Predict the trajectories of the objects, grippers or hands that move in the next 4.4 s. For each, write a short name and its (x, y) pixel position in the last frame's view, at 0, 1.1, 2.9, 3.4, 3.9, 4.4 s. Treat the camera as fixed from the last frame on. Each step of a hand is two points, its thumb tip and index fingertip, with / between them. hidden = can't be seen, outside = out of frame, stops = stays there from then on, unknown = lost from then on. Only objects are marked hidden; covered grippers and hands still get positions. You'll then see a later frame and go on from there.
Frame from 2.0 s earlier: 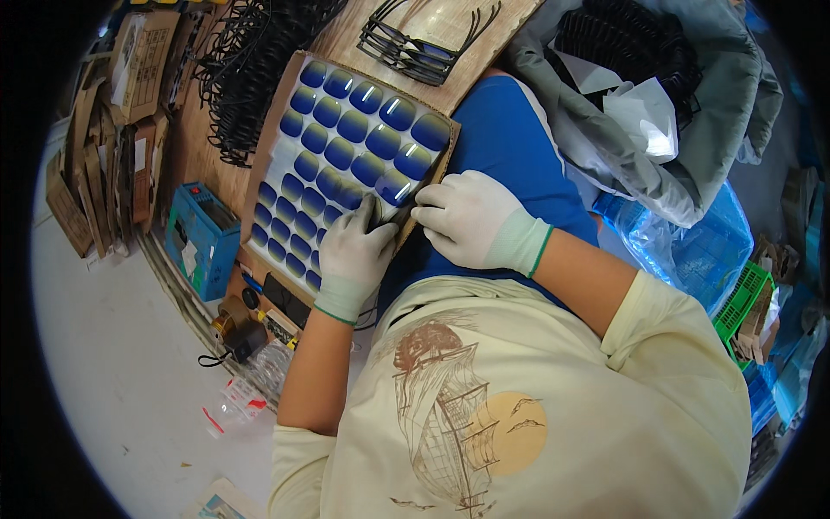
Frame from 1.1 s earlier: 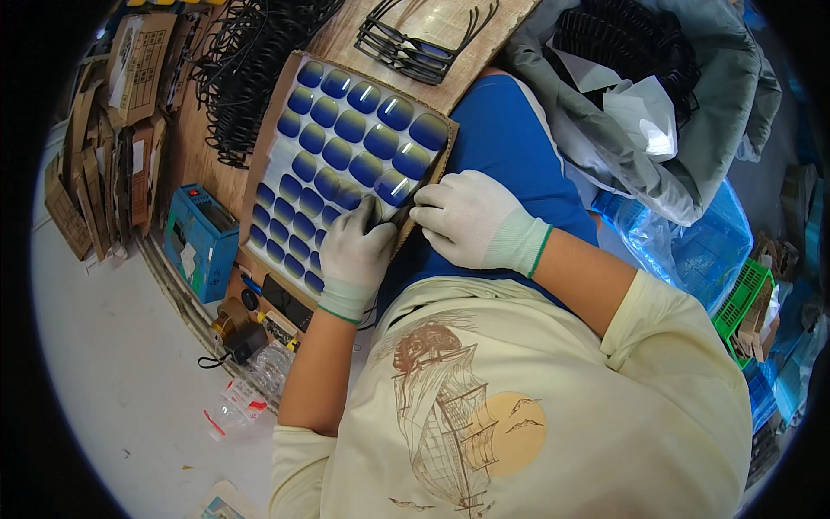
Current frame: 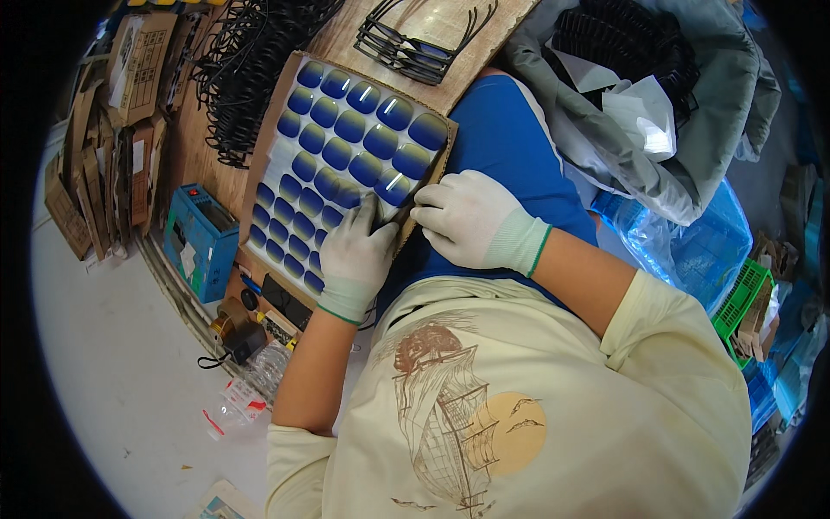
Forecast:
left hand: (391, 235)/(391, 227) (385, 239)/(374, 229) (386, 235)/(397, 211) (390, 233)/(396, 212) stops

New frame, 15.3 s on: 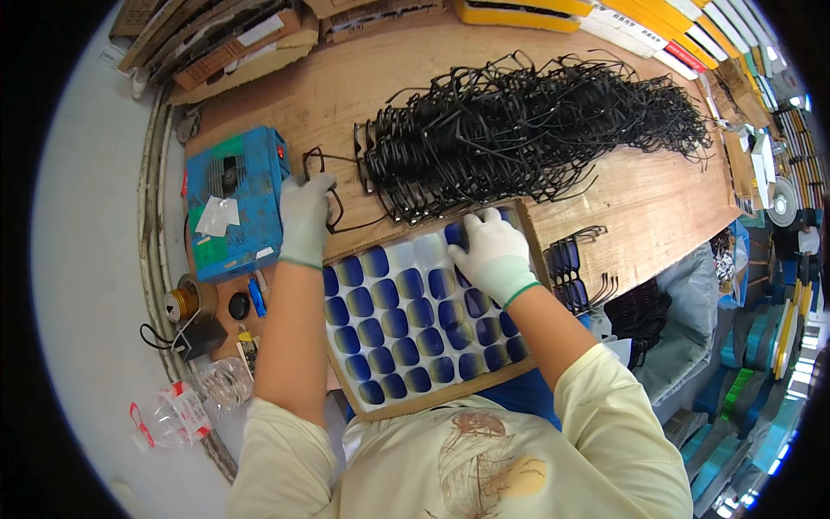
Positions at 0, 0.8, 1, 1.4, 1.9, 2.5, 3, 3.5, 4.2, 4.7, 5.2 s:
black sunglasses frame: (324, 189) (414, 411) (420, 416) (416, 446) (382, 433) (384, 438) (400, 404) (450, 371) (542, 382) (451, 420) (425, 434)
blue gradient lens: (456, 235) (427, 435) (428, 427) (427, 460) (395, 452) (390, 453) (414, 421) (473, 416) (550, 402) (460, 441) (427, 467)
blue gradient lens: (375, 262) (375, 262) (375, 262) (375, 262) (375, 262) (375, 262) (375, 262) (363, 271) (347, 283) (354, 418) (426, 435)
left hand: (328, 176)/(316, 174) (410, 429)/(408, 408) (419, 440)/(411, 421) (431, 486)/(432, 469) (390, 474)/(389, 451) (380, 458)/(380, 441) (419, 438)/(409, 409) (361, 239)/(337, 231) (372, 289)/(355, 292) (383, 431)/(358, 439) (406, 458)/(417, 436)
right hand: (456, 248)/(475, 228) (439, 439)/(439, 418) (443, 442)/(444, 422) (444, 455)/(431, 432) (418, 456)/(415, 443) (413, 466)/(412, 448) (434, 431)/(438, 404) (467, 416)/(455, 381) (544, 420)/(550, 353) (454, 449)/(451, 396) (442, 458)/(428, 452)

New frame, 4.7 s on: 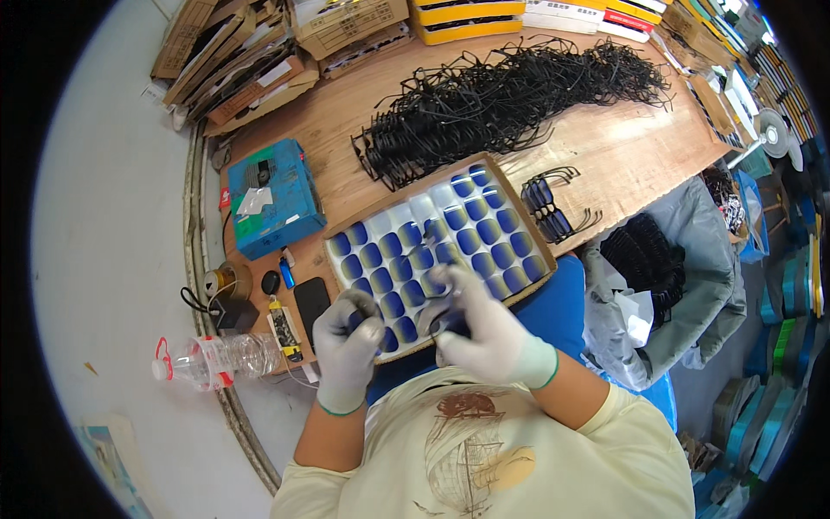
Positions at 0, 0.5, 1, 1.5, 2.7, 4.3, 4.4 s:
black sunglasses frame: (444, 315) (422, 333) (427, 336) (431, 327) (425, 347) (534, 197) (535, 193)
blue gradient lens: (449, 323) (421, 356) hidden hidden hidden hidden hidden
blue gradient lens: (357, 320) (421, 330) (428, 335) (431, 325) (423, 343) hidden hidden
left hand: (379, 321)/(360, 339) (398, 339)/(411, 326) (412, 345)/(414, 331) (422, 341)/(419, 336) (416, 359)/(417, 353) (430, 92)/(398, 100) (428, 89)/(396, 97)
right hand: (446, 336)/(434, 279) (435, 346)/(425, 350) (440, 350)/(433, 348) (437, 343)/(441, 337) (447, 376)/(420, 333) (544, 186)/(558, 167) (556, 151)/(564, 142)

